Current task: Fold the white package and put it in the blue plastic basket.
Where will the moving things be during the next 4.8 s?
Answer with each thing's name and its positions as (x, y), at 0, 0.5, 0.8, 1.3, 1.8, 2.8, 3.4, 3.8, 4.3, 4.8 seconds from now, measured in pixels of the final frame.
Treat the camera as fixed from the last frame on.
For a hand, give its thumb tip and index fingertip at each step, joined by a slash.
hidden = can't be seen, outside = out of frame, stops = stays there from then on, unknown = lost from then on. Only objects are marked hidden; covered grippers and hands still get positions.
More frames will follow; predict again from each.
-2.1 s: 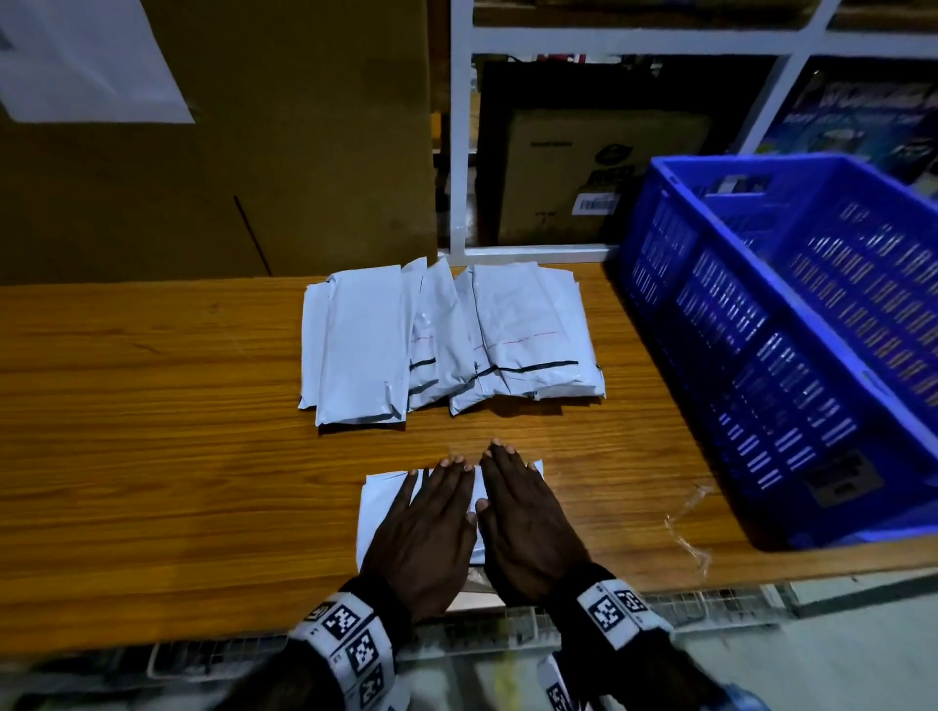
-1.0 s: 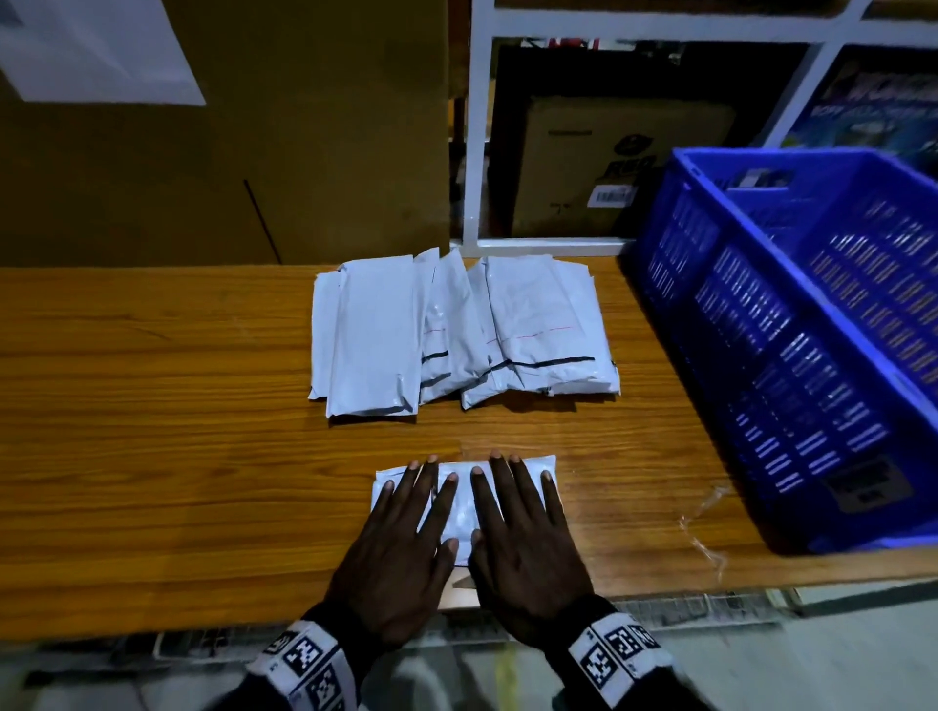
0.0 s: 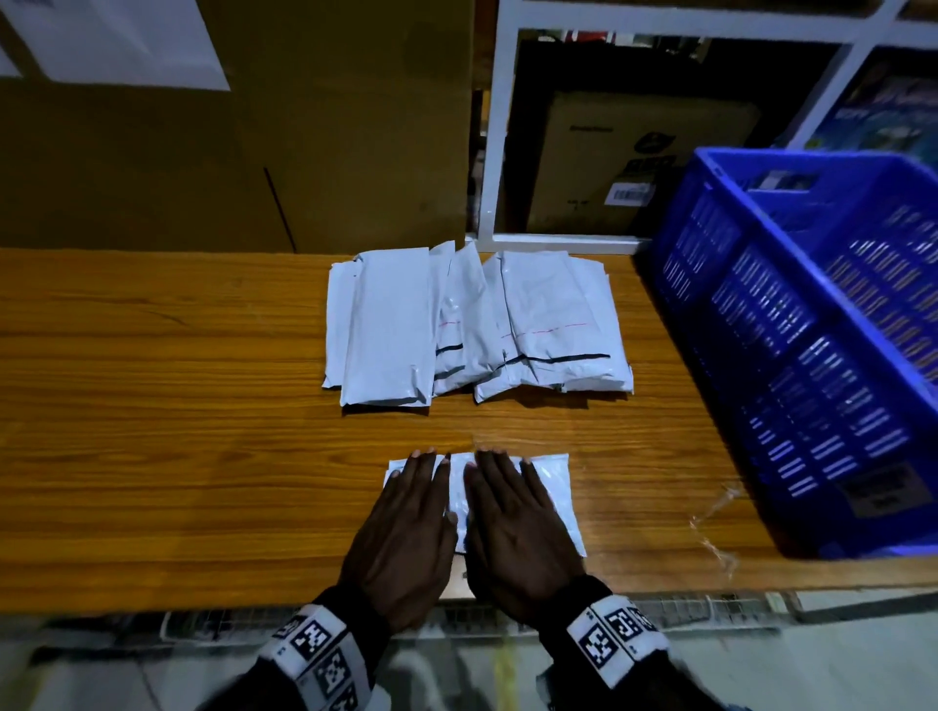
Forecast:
left hand: (452, 513)/(446, 471) (475, 509)/(470, 459) (479, 503)/(470, 453) (469, 500)/(466, 455) (469, 504)/(467, 464) (483, 508)/(478, 457) (468, 505)/(465, 465) (432, 514)/(415, 459) (471, 498)/(466, 468) (423, 495)/(413, 455)
right hand: (476, 527)/(476, 473) (493, 508)/(495, 468) (509, 504)/(517, 458) (498, 506)/(507, 459) (478, 506)/(484, 465) (532, 492)/(547, 452) (480, 510)/(484, 467) (524, 507)/(545, 455) (488, 507)/(496, 468) (542, 512)/(551, 463)

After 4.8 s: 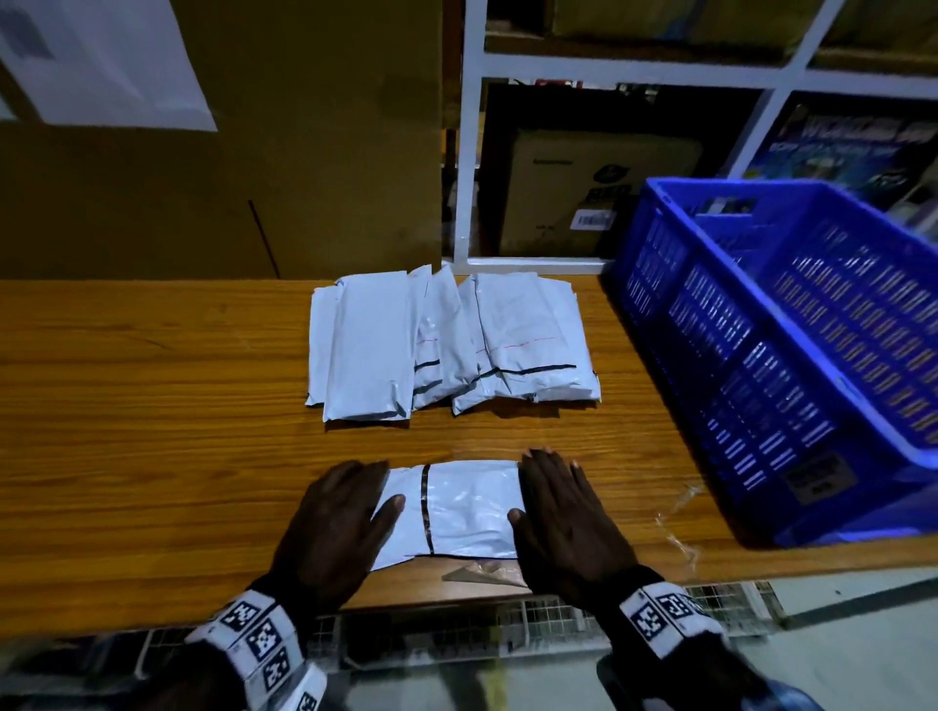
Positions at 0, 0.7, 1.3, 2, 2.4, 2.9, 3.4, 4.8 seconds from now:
white package with black stripe: (457, 509) (451, 472) (459, 498) stops
left hand: (403, 501)/(393, 466) (397, 459)/(406, 450) (426, 494)/(427, 462) (427, 496)/(421, 472) (451, 508)/(450, 465) (476, 495)/(474, 467) (477, 500)/(477, 458) (427, 498)/(424, 468)
right hand: (517, 514)/(524, 469) (504, 487)/(501, 456) (442, 515)/(443, 478) (458, 525)/(463, 472) (471, 505)/(474, 464) (497, 482)/(503, 459) (494, 487)/(501, 458) (447, 512)/(452, 469)

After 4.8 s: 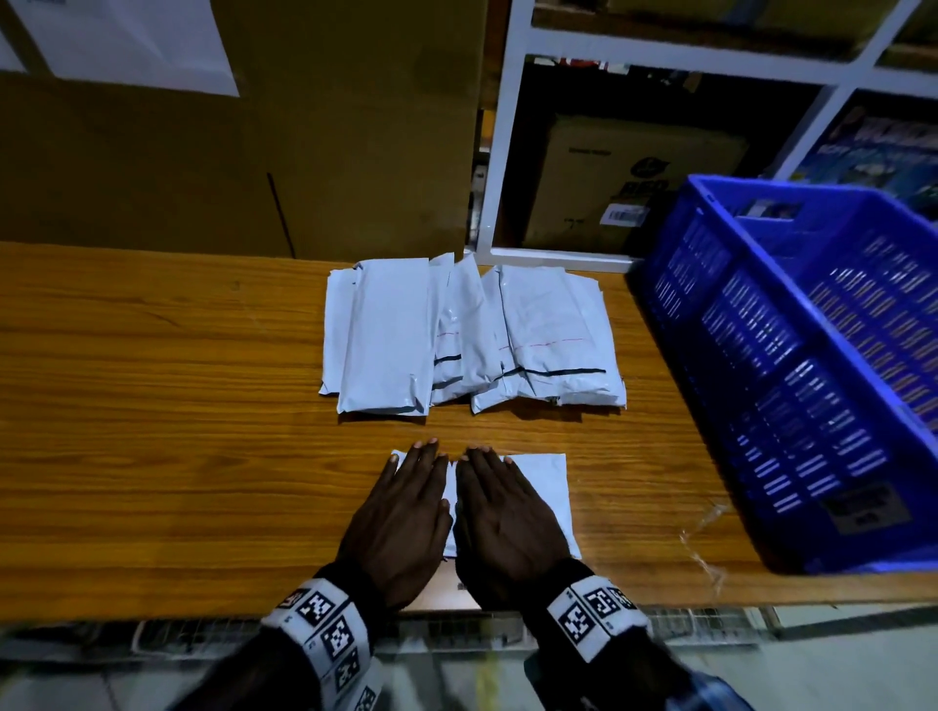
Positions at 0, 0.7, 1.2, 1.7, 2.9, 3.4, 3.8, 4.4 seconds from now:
white package with black stripe: (478, 506) (478, 507) (475, 507) (476, 508) (839, 335) outside outside (935, 328)
left hand: (444, 501)/(441, 467) (424, 508)/(407, 458) (461, 512)/(460, 467) (438, 578)/(435, 494) (684, 254)/(683, 253) outside outside (859, 265)/(852, 259)
right hand: (465, 517)/(470, 470) (531, 500)/(551, 456) (486, 509)/(490, 470) (510, 575)/(517, 492) (906, 403)/(916, 355) outside outside outside

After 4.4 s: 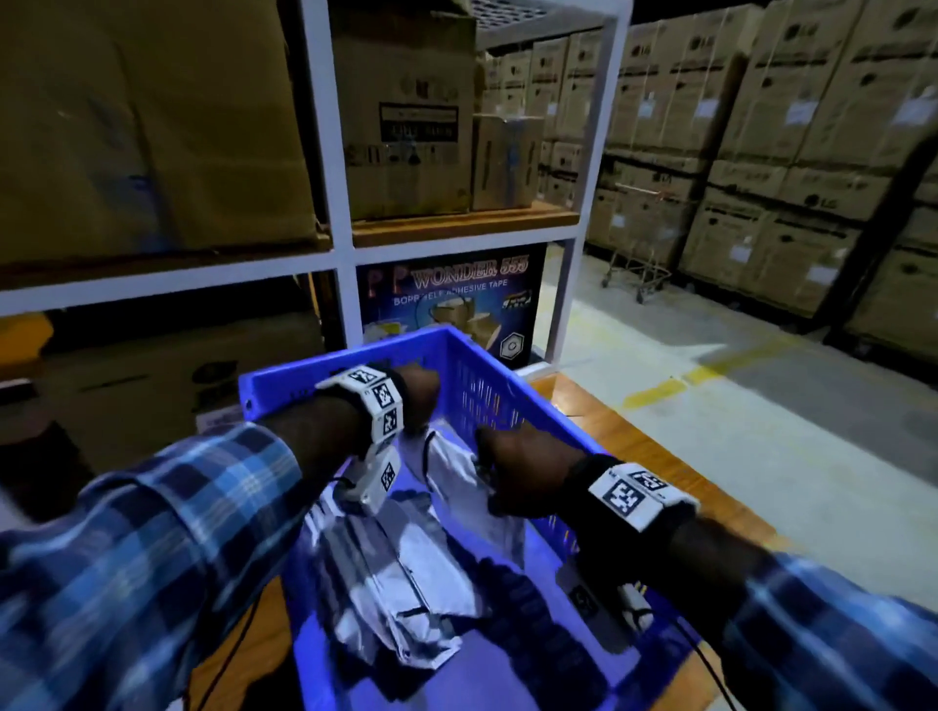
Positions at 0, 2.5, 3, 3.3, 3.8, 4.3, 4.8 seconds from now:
white package with black stripe: (466, 487) (434, 551) (434, 551) (434, 551) (434, 551) hidden hidden

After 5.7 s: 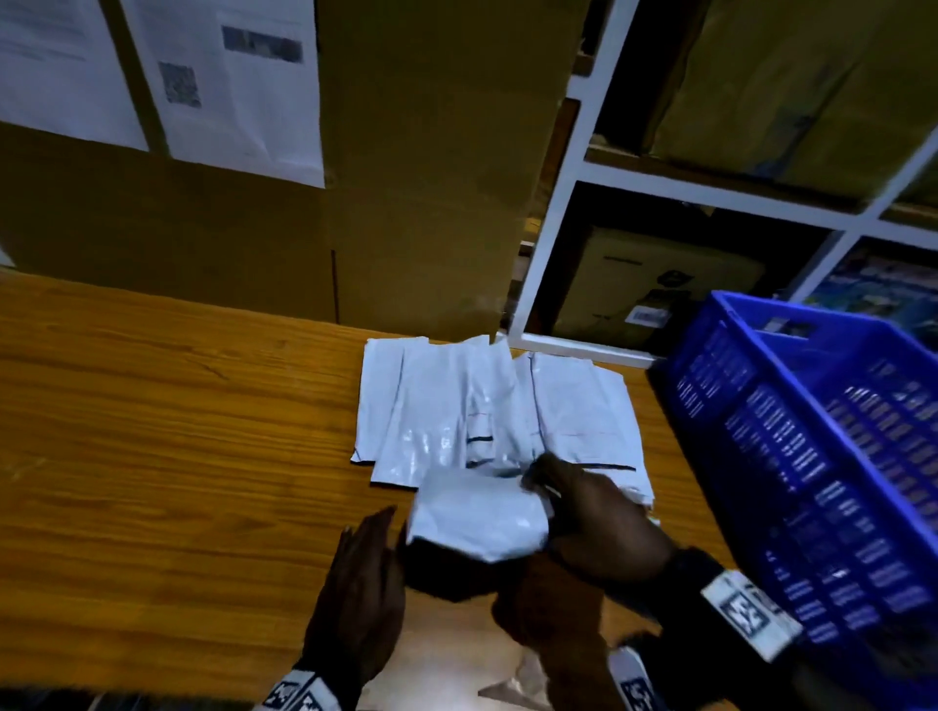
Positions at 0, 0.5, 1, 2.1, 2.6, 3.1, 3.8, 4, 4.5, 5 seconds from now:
smooth white package: (478, 516) (502, 586) (504, 577) (519, 591) (512, 592) stops
left hand: (399, 545)/(404, 519) (460, 598)/(446, 541) (464, 606)/(456, 559) (489, 600)/(487, 559) (494, 591)/(485, 562) (519, 602)/(522, 563) (550, 604)/(545, 565) (559, 599)/(552, 560) (566, 603)/(558, 560) (517, 600)/(518, 557)
right hand: (541, 537)/(523, 494) (507, 581)/(503, 565) (490, 693)/(488, 607) (510, 608)/(516, 563) (514, 589)/(512, 556) (549, 587)/(546, 558) (585, 589)/(580, 541) (595, 577)/(588, 538) (595, 593)/(598, 541) (530, 601)/(533, 560)

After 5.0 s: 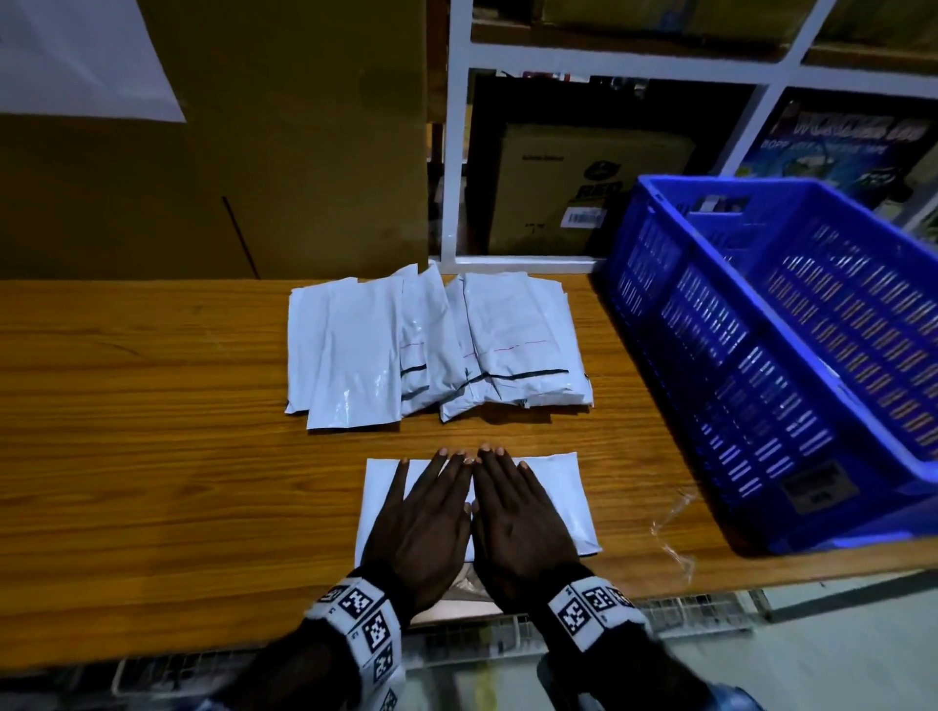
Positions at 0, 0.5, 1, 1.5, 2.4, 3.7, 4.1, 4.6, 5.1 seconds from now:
smooth white package: (476, 509) (476, 510) (475, 508) (474, 509) (477, 509) (435, 478) (438, 519) stops
left hand: (463, 511)/(465, 473) (456, 506)/(455, 469) (446, 496)/(437, 464) (453, 509)/(439, 461) (439, 505)/(430, 458) (372, 494)/(390, 467) (348, 560)/(368, 521) (375, 524)/(377, 489) (397, 502)/(398, 479)
right hand: (477, 510)/(481, 473) (491, 505)/(497, 466) (487, 491)/(493, 460) (500, 504)/(507, 460) (531, 498)/(540, 452) (498, 485)/(501, 471) (435, 554)/(455, 544) (396, 525)/(399, 490) (435, 521)/(441, 478)

